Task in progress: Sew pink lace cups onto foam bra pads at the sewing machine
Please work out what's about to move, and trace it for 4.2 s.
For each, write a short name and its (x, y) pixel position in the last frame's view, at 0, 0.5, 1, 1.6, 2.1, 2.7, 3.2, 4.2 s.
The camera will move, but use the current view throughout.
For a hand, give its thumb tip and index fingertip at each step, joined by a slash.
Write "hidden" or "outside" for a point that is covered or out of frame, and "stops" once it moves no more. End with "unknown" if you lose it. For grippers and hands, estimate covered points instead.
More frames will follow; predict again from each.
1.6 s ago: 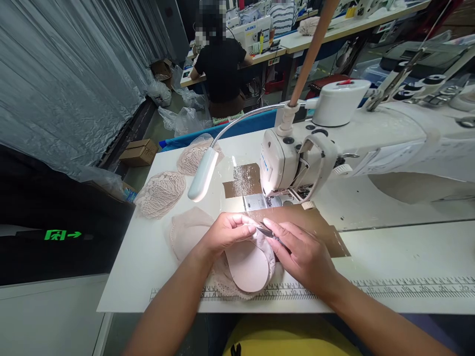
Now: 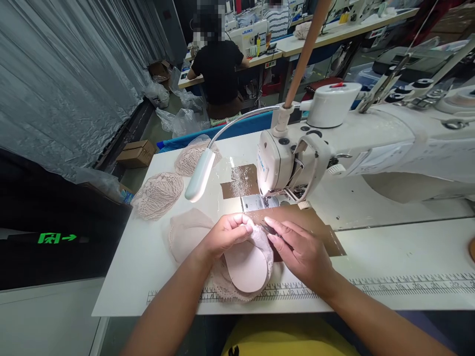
black thread snips: (270, 229) (266, 230) (267, 230) (267, 230) (286, 238) (291, 254) (280, 234) (290, 232)
pink lace foam bra cup: (246, 265) (247, 263) (247, 262) (248, 262) (248, 262) (248, 263) (249, 264) (254, 258)
left hand: (256, 227)/(252, 233) (257, 228)/(252, 220) (258, 227)/(252, 215) (258, 228)/(254, 216) (260, 230)/(254, 216) (262, 230)/(256, 217) (261, 238)/(260, 222) (260, 237)/(255, 242)
right hand: (274, 236)/(266, 219) (274, 235)/(266, 219) (275, 237)/(267, 220) (273, 235)/(266, 219) (270, 236)/(269, 223) (275, 265)/(284, 273) (263, 239)/(265, 236) (278, 237)/(284, 240)

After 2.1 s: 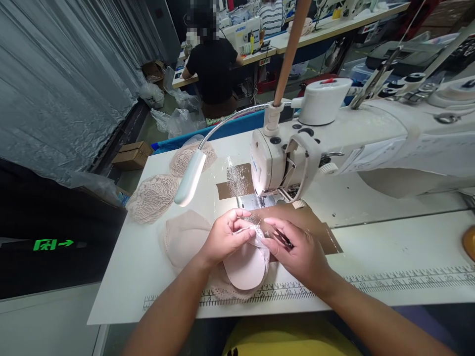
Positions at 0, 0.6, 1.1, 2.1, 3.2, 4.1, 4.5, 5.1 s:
black thread snips: (282, 238) (287, 254) (276, 235) (286, 232) (283, 233) (264, 229) (274, 229) (281, 232)
pink lace foam bra cup: (244, 264) (245, 265) (245, 267) (251, 260) (248, 256) (244, 260) (248, 255) (256, 263)
left hand: (256, 231)/(250, 217) (258, 231)/(252, 217) (257, 240)/(256, 223) (256, 238)/(251, 243) (245, 219)/(244, 227) (242, 221)/(245, 227) (234, 247)/(234, 240) (244, 242)/(242, 236)
right hand: (266, 236)/(265, 223) (271, 267)/(281, 274) (259, 240)/(261, 237) (274, 237)/(280, 240) (269, 234)/(276, 238) (265, 229)/(261, 229) (265, 230)/(261, 212) (268, 237)/(271, 241)

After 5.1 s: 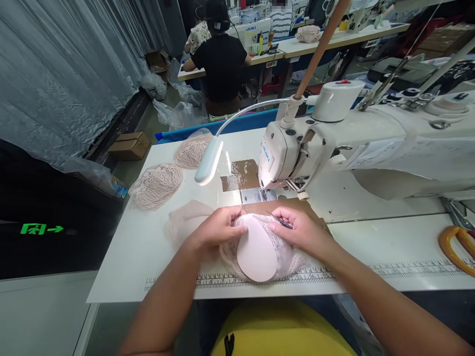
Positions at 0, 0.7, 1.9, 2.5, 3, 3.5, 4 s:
black thread snips: (284, 222) (284, 218) (279, 226) (271, 229) (273, 227) (274, 223) (270, 217)
pink lace foam bra cup: (260, 249) (261, 253) (257, 258) (258, 263) (246, 262) (253, 263) (256, 263)
left hand: (249, 229)/(247, 225) (245, 226)/(246, 217) (269, 230)/(266, 232) (264, 237)/(260, 233) (259, 232)/(252, 228) (263, 226)/(261, 228) (265, 227)/(262, 232)
right hand: (272, 226)/(274, 230) (270, 222)/(274, 228) (271, 227)/(263, 225) (265, 229)/(260, 224) (264, 230)/(261, 229) (270, 226)/(261, 221) (266, 223)/(262, 219)

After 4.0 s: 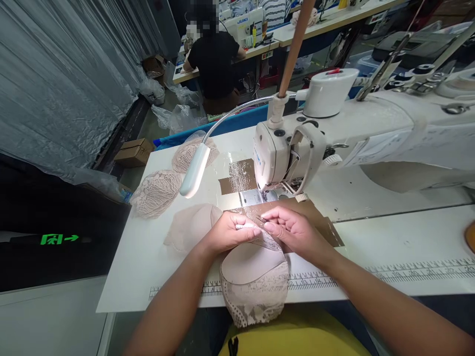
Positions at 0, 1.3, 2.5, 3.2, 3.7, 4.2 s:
black thread snips: (267, 222) (277, 257) (261, 222) (258, 216) (255, 218) (261, 220)
pink lace foam bra cup: (254, 272) (276, 260) (290, 268) (289, 267) (295, 280) (295, 280)
pink lace foam bra cup: (191, 227) (220, 241) (231, 265) (233, 265) (225, 253) (235, 257)
left hand: (262, 232)/(260, 237) (229, 218)/(227, 221) (248, 228)/(249, 230) (251, 228)/(251, 232) (227, 231)/(228, 223) (245, 231)/(243, 226)
right hand: (264, 228)/(260, 223) (291, 255)/(284, 263) (254, 226)/(247, 220) (252, 224)/(248, 218) (249, 224)/(252, 233) (249, 225)/(254, 230)

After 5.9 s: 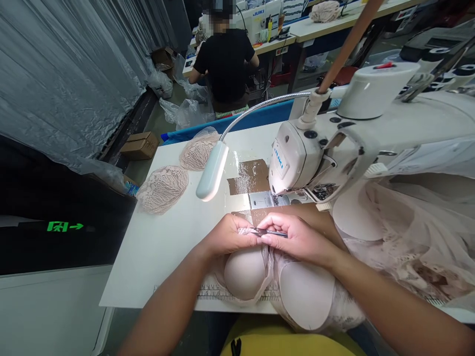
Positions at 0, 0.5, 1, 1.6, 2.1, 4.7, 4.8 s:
black thread snips: (270, 232) (305, 228) (332, 250) (304, 240) (286, 233) (237, 262) (242, 258)
pink lace foam bra cup: (310, 292) (310, 292) (301, 279) (191, 148) (202, 149) stops
pink lace foam bra cup: (245, 272) (240, 266) (234, 267) (143, 167) (162, 187) stops
left hand: (264, 241)/(249, 245) (247, 229)/(247, 233) (230, 250)/(237, 225) (129, 172)/(130, 164) (197, 200)/(194, 187) (244, 317)/(250, 271) (228, 322)/(241, 271)
right hand: (262, 235)/(259, 233) (291, 238)/(288, 225) (322, 253)/(316, 260) (193, 169)/(184, 167) (296, 231)/(280, 231) (237, 281)/(231, 282) (249, 272)/(243, 270)

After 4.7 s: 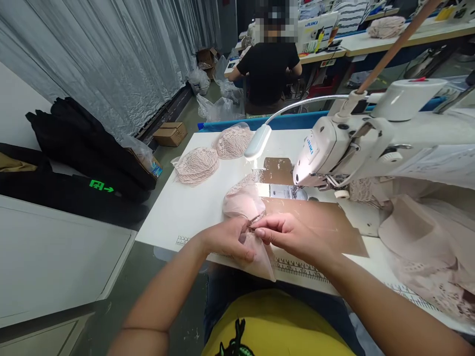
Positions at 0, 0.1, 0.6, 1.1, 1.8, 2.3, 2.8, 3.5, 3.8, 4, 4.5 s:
black thread snips: (257, 223) (260, 224) (316, 231) (372, 238) stops
pink lace foam bra cup: (243, 202) (243, 202) (243, 202) (271, 213) (314, 272) (331, 261) (344, 252) (326, 295) (321, 284) (312, 271) (312, 260)
pink lace foam bra cup: (256, 251) (252, 251) (207, 218) (198, 208) stops
left hand: (258, 257)/(266, 233) (245, 257)/(259, 231) (228, 214)/(240, 202) (254, 223)/(257, 218) (242, 185)/(243, 177) (292, 211)/(293, 192) (305, 318)/(314, 264) (304, 330)/(313, 269) (307, 285)/(310, 264) (303, 270)/(295, 279) (289, 247)/(267, 256)
right hand: (257, 230)/(249, 236) (268, 228)/(260, 232) (336, 232)/(328, 224) (271, 223)/(261, 218) (321, 272)/(309, 272) unknown

